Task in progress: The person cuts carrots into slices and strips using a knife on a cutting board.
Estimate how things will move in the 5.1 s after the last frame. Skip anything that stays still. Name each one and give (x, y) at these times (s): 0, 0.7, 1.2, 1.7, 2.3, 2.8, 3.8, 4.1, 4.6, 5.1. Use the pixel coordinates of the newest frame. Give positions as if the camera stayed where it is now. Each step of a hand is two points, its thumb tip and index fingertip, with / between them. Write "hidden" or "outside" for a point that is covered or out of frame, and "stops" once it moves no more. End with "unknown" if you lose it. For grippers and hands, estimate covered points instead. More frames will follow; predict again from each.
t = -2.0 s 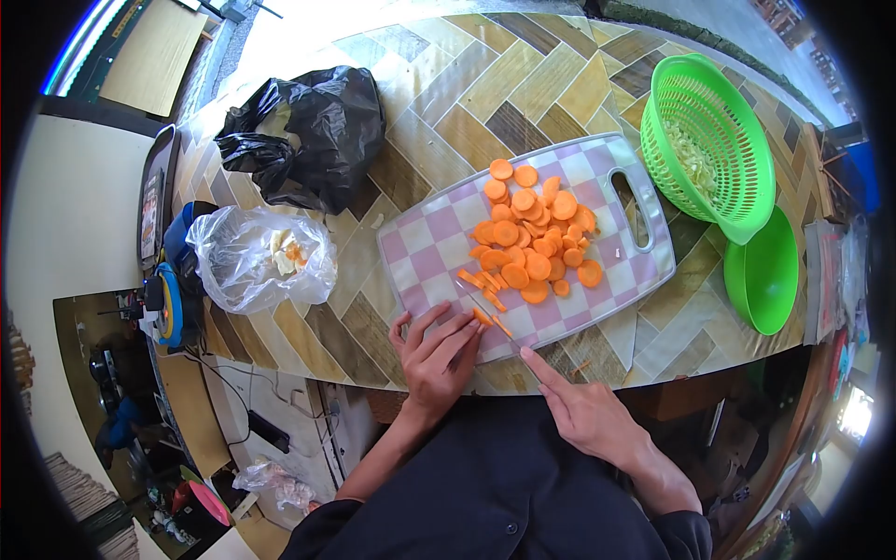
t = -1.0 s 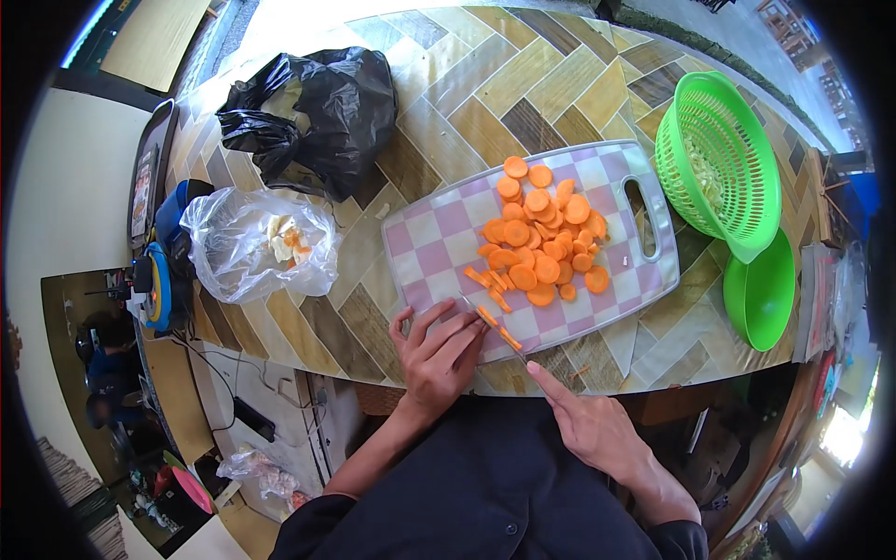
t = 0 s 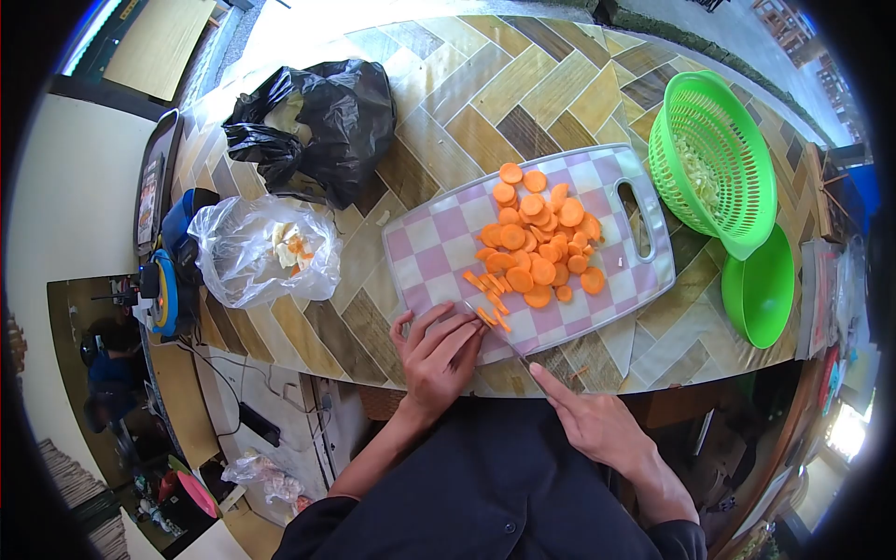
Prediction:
kitchen knife: (512, 349) (553, 312) (544, 296) (555, 296) (560, 297) (560, 298) (549, 302) (542, 324) stops
left hand: (475, 333)/(474, 327) (480, 330)/(489, 307) (470, 332)/(477, 311) (470, 327)/(481, 308) (492, 323)/(496, 304) (490, 330)/(490, 280) (467, 297)/(477, 279) (460, 308)/(468, 287) (461, 325)/(473, 303) (469, 313)/(472, 299)
right hand: (553, 407)/(536, 362) (583, 392)/(580, 346) (567, 376)/(569, 328) (574, 375)/(578, 326) (575, 373)/(581, 325) (575, 372)/(583, 325) (572, 378)/(577, 332) (576, 396)/(569, 350) stops

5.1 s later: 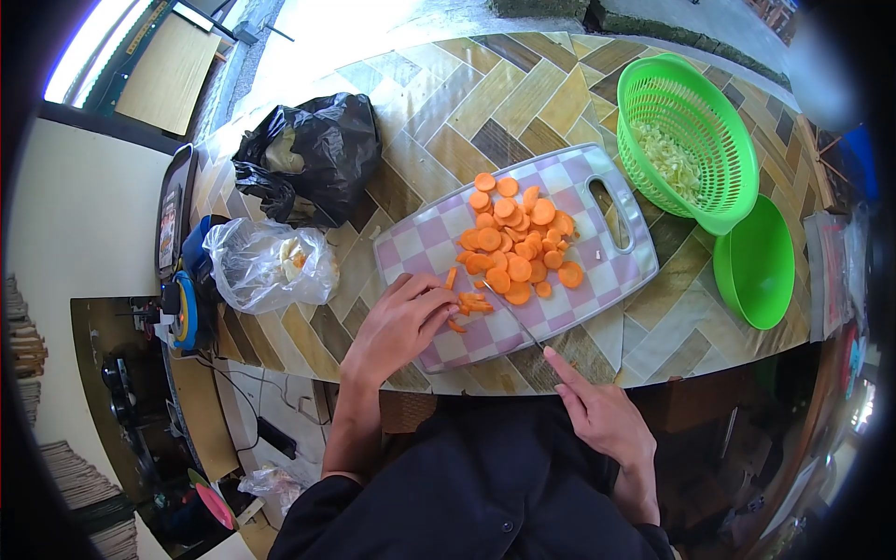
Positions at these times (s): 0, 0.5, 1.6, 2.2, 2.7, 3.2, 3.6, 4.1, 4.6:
kitchen knife: (522, 326) (515, 330) (531, 331) (529, 322) (533, 304) (537, 298) stops
bunch of carrot strips: (468, 305) (467, 305) (478, 305) (480, 303) (477, 306) (476, 306) (478, 314) stops
left hand: (450, 312)/(452, 299) (449, 314)/(451, 305) (461, 309)/(469, 287) (469, 311)/(472, 290) (466, 315)/(470, 302) (466, 309)/(474, 291) (466, 322)/(481, 304) (471, 326)/(480, 306) (474, 332)/(481, 310)
right hand: (561, 392)/(550, 346) (553, 392)/(539, 345) (567, 400)/(557, 353) (563, 391)/(555, 341) (560, 374)/(558, 326) (562, 370)/(562, 323) stops

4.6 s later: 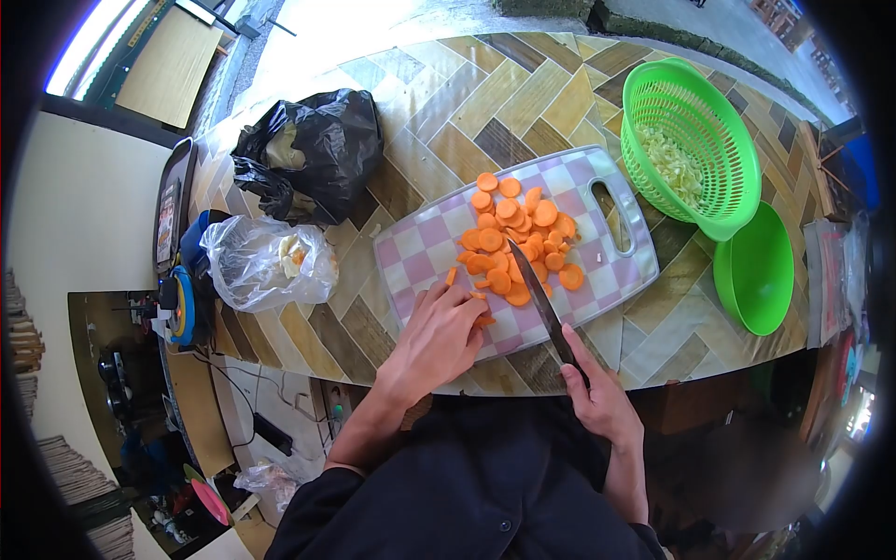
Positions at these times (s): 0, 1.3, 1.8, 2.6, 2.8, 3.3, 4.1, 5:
kitchen knife: (542, 301) (530, 357) (526, 354) (519, 364) (515, 366) (515, 363) (504, 360) (529, 318)
left hand: (473, 333)/(481, 311) (468, 334)/(476, 304) (454, 334)/(459, 312) (463, 336)/(468, 311) (461, 337)/(463, 314) (460, 338)/(459, 310) (462, 337)/(456, 316) (470, 337)/(459, 310)
right hand: (564, 371)/(565, 325) (564, 423)/(556, 376) (561, 420)/(553, 372) (557, 427)/(545, 380) (553, 428)/(539, 381) (553, 426)/(539, 379) (541, 419)/(527, 372) (565, 392)/(556, 339)

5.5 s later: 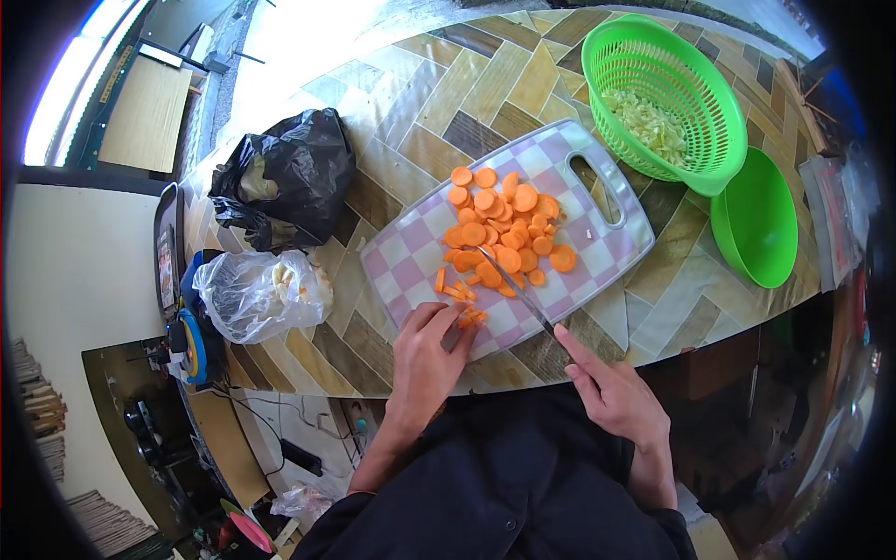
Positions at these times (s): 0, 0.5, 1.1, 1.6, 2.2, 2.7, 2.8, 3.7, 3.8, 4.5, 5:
kitchen knife: (529, 304) (526, 301) (523, 319) (515, 315) stops
bunch of carrot strips: (470, 318) (465, 299) (463, 298) (458, 295) (459, 295) (458, 290) stops
left hand: (476, 329)/(463, 303) (446, 305)/(452, 292) (446, 311)/(447, 293) (442, 313)/(443, 298) (448, 313)/(452, 296) (449, 302)/(453, 285) (448, 301)/(453, 282) (447, 307)/(451, 284) (446, 306)/(450, 285) (450, 304)/(451, 286) (450, 299)/(450, 283)
right hand: (572, 374)/(559, 323) (572, 371)/(557, 320) (574, 385)/(553, 336) (567, 378)/(545, 330) stops

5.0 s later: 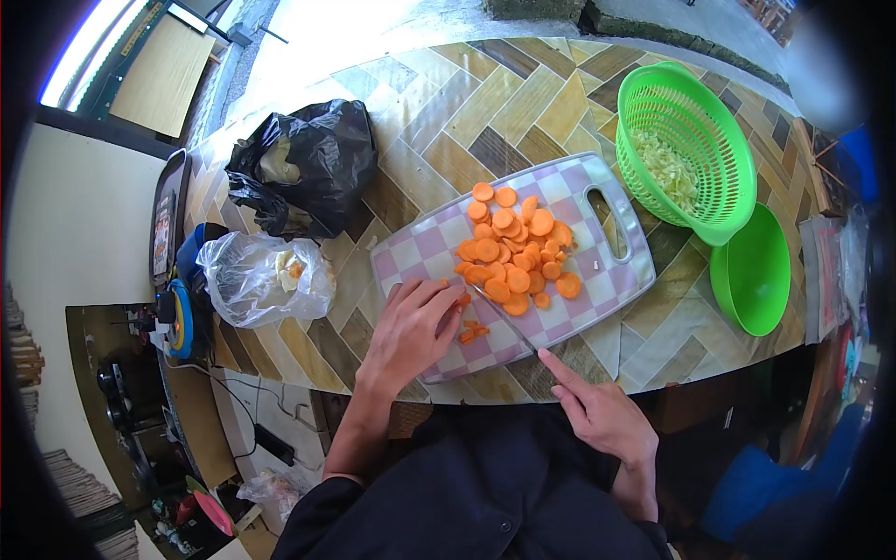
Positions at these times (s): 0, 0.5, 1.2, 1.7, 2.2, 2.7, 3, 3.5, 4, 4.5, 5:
bunch of carrot strips: (463, 300) (464, 301) (472, 304) (472, 304) (473, 309) stops

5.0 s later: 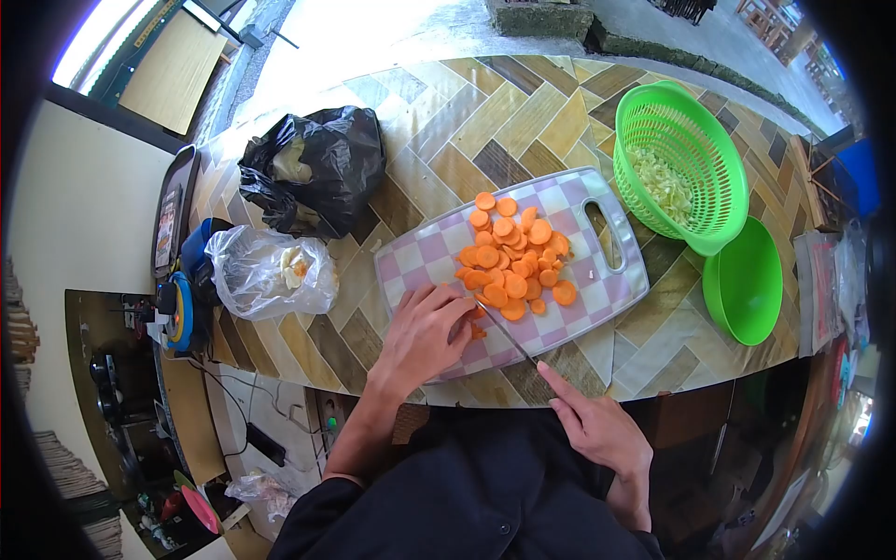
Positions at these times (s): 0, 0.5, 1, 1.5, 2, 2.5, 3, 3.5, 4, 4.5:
kitchen knife: (515, 343) (517, 343) (516, 341) (517, 349) (512, 350) (505, 346) (501, 341) (512, 350) (524, 359) (549, 333)
left hand: (465, 323)/(471, 308) (467, 327)/(472, 307) (467, 325)/(471, 310) (469, 324)/(470, 314) (469, 324)/(458, 317) (469, 324)/(457, 323) (470, 321)/(455, 318) (476, 329)/(465, 321) stops
right hand: (555, 407)/(542, 361) (557, 406)/(545, 361) (555, 407)/(543, 360) (551, 416)/(539, 369) (548, 417)/(540, 367) (543, 413)/(532, 362) (537, 403)/(526, 354) (549, 420)/(541, 370) (562, 427)/(552, 379) (581, 406)/(576, 358)

